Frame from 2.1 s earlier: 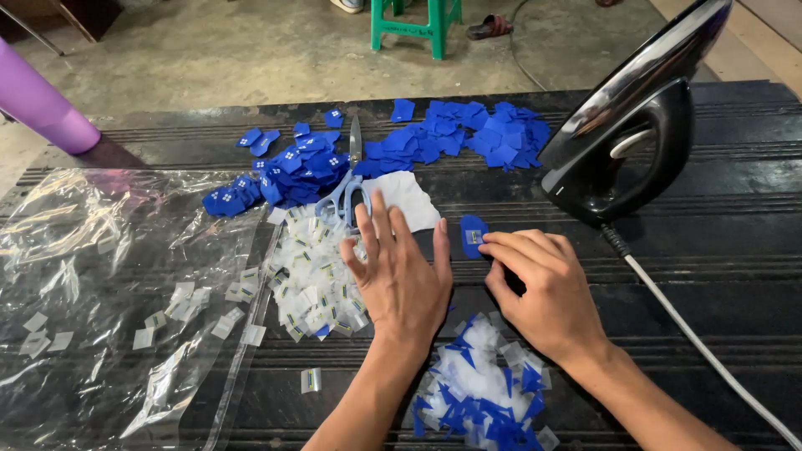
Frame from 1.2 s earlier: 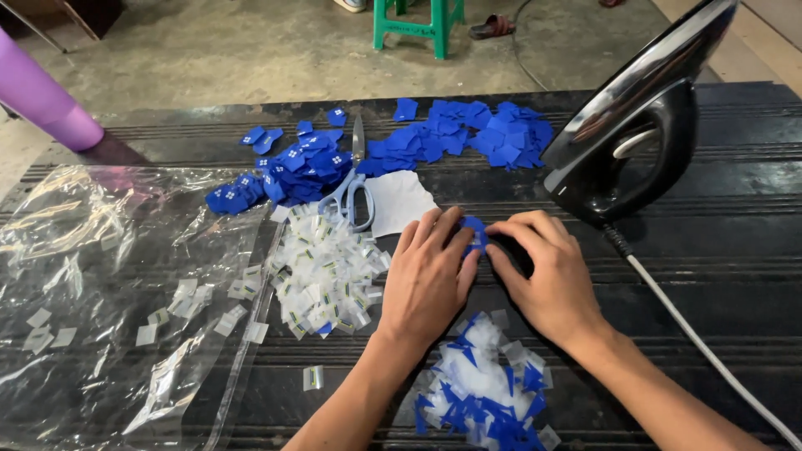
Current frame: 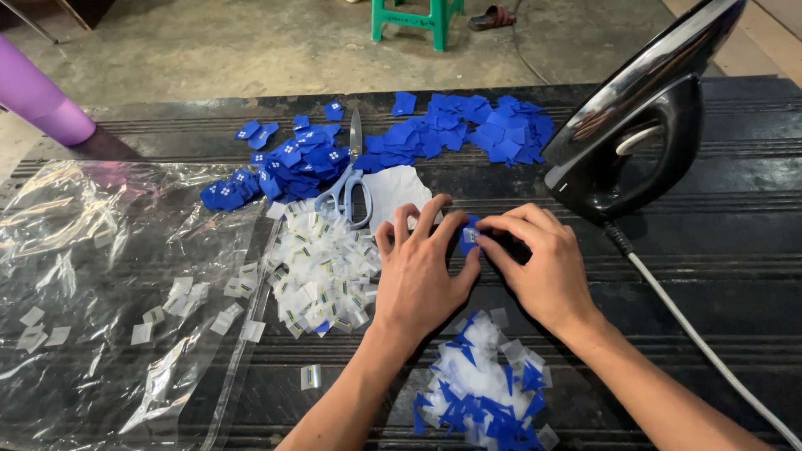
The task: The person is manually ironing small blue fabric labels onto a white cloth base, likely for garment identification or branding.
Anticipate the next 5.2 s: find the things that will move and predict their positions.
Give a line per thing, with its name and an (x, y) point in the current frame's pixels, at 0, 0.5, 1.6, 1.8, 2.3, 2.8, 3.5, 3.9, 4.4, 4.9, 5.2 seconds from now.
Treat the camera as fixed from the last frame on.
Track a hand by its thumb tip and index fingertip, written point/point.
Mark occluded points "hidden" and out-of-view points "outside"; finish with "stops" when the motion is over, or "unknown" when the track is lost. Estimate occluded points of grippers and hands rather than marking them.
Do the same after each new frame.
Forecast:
small blue fabric piece: (470, 234) (470, 235) (475, 230) (477, 220) (473, 230) (472, 232) (318, 153) hidden hidden hidden hidden
small blue fabric piece: hidden hidden hidden hidden hidden hidden hidden hidden hidden (481, 196) (478, 218)
left hand: (471, 257)/(463, 226) (471, 259)/(463, 227) (473, 241)/(469, 225) (473, 242)/(470, 207) (466, 240)/(467, 198) (463, 238)/(470, 221) (340, 156)/(295, 126) (422, 207)/(429, 193) (445, 237)/(443, 224) (441, 246)/(455, 212) (448, 250)/(474, 227)
right hand: (479, 238)/(478, 224) (479, 236)/(477, 227) (492, 219)/(491, 238) (477, 230)/(484, 226) (477, 240)/(480, 237) (480, 236)/(480, 249) (475, 235)/(482, 262) (475, 236)/(482, 264) (474, 217)/(464, 190) (481, 235)/(476, 213) (492, 246)/(480, 235)

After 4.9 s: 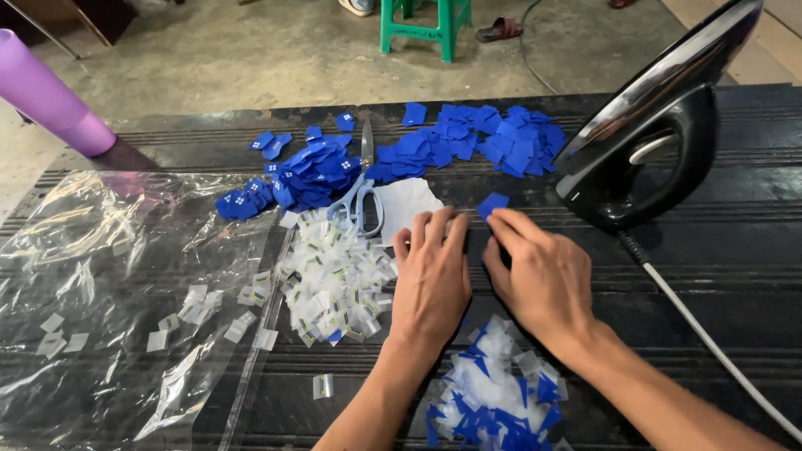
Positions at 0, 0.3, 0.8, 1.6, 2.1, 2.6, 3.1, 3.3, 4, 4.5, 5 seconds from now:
small blue fabric piece: (493, 205) (490, 228) (486, 240) (486, 246) stops
thin blue fabric scrap: hidden hidden hidden hidden hidden hidden hidden hidden hidden (542, 262) (531, 287)
left hand: (453, 256)/(466, 222) (459, 260)/(486, 237) (469, 262)/(481, 261) stops
right hand: (493, 245)/(487, 223) (504, 257)/(492, 245) (489, 258)/(487, 237) (502, 250)/(503, 251) (498, 250)/(504, 242) (507, 251)/(513, 255) (516, 262)/(514, 256) (517, 258)/(525, 247) (537, 243)/(545, 253) (542, 237)/(529, 242) (498, 306)/(485, 296)

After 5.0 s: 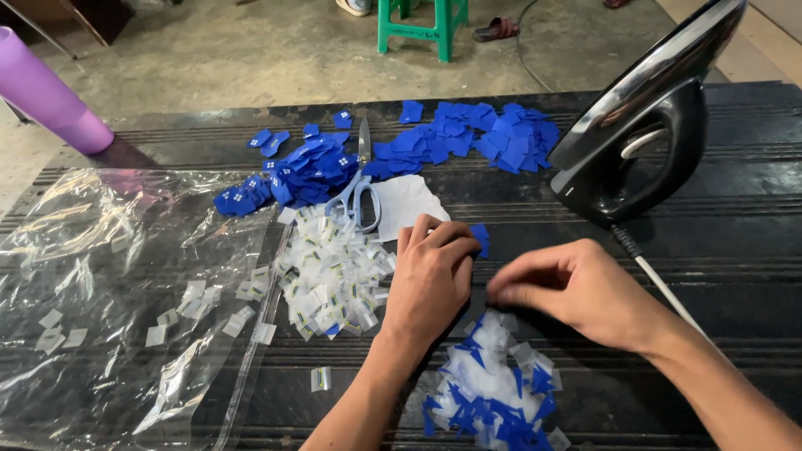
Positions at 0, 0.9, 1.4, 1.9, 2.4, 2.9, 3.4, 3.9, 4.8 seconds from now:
clear logo transfer film: hidden hidden hidden (314, 220) (472, 244) (483, 239) (477, 239) (471, 238) (487, 235)
thin blue fabric scrap: (525, 279) (503, 327) stops
left hand: (465, 255)/(479, 252) (461, 251)/(474, 248) (340, 250)/(319, 230) (318, 229)/(316, 217) (466, 235)/(468, 227) (468, 239)/(474, 230) (457, 254)/(459, 252) (465, 235)/(472, 222) (475, 235)/(478, 226)
right hand: (493, 298)/(480, 288) (486, 250)/(485, 229) (491, 249)/(487, 228) (490, 249)/(486, 229) (496, 230)/(491, 216) (498, 236)/(498, 231) (379, 238)/(366, 223) (492, 233)/(483, 221) (487, 247)/(486, 226)

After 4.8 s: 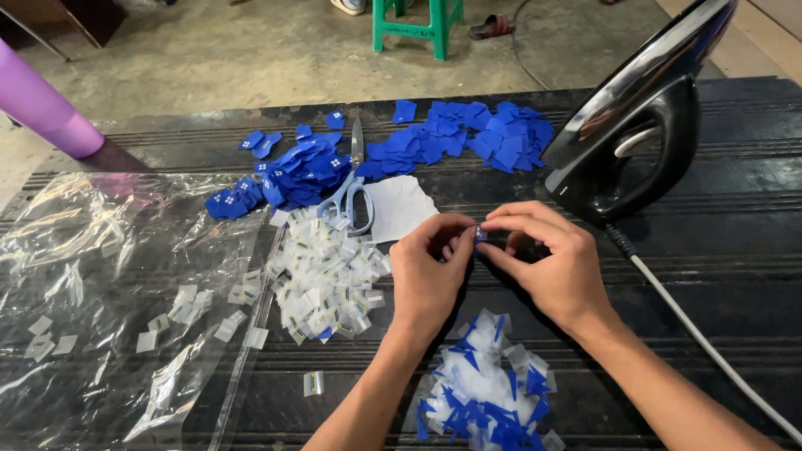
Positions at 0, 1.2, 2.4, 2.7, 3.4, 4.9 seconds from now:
left hand: (470, 234)/(472, 225) (470, 251)/(470, 246) stops

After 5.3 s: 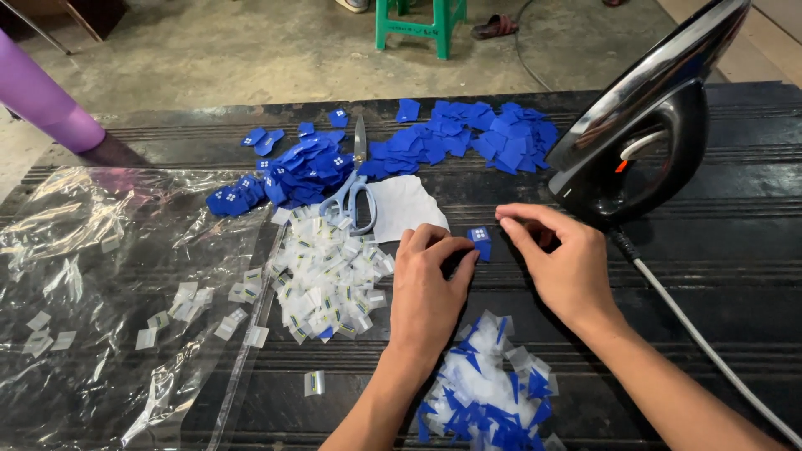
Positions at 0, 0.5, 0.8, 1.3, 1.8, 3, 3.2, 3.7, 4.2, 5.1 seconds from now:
white pressing cloth: (405, 205) (405, 205) (404, 204) (447, 193) (498, 236) (490, 244) stops
left hand: (474, 253)/(471, 247) (471, 245)/(470, 243) (426, 249)/(425, 188) (461, 220)/(480, 201) (492, 237)/(485, 217) (479, 254)/(467, 229) stops
right hand: (497, 222)/(494, 209) (491, 234)/(489, 224) (504, 232)/(493, 219) (516, 204)/(497, 225) (511, 217)/(513, 233) (486, 243)/(489, 228) (486, 242)/(489, 229) (486, 243)/(489, 227) (486, 244)/(491, 227) (643, 172)/(699, 204)

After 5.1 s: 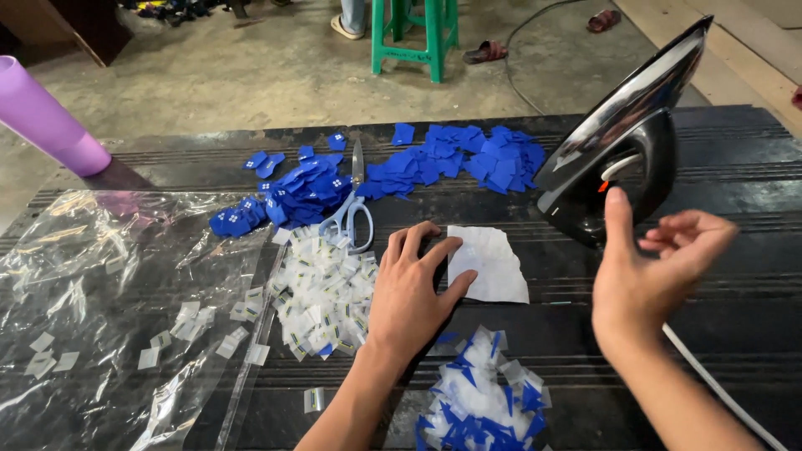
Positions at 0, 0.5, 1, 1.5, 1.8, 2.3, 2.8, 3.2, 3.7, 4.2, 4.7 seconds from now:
black clothes iron: (617, 153) (608, 146) (595, 249) (582, 256) (580, 258) (577, 264) (577, 263) (577, 256) (615, 138) (623, 152) (620, 155)
white pressing cloth: (486, 264) (486, 264) (486, 264) (486, 264) (486, 264) (486, 264) (486, 264) (486, 264) (486, 264) (488, 261) (479, 241)
left hand: (472, 273)/(459, 245) (472, 273)/(459, 245) (471, 273)/(458, 244) (472, 273)/(460, 244) (472, 274)/(460, 245) (472, 274)/(459, 245) (471, 274)/(457, 245) (471, 275)/(457, 246) (471, 270)/(457, 246) (480, 300)/(471, 276) (458, 256)/(460, 259)
right hand: (622, 193)/(674, 222) (643, 143)/(664, 149) (546, 210)/(592, 216) (536, 240)/(579, 225) (534, 244)/(577, 231) (531, 246)/(581, 236) (535, 245)/(585, 235) (540, 222)/(586, 220) (682, 84)/(704, 129) (683, 129)/(675, 142) (641, 201)/(650, 203)

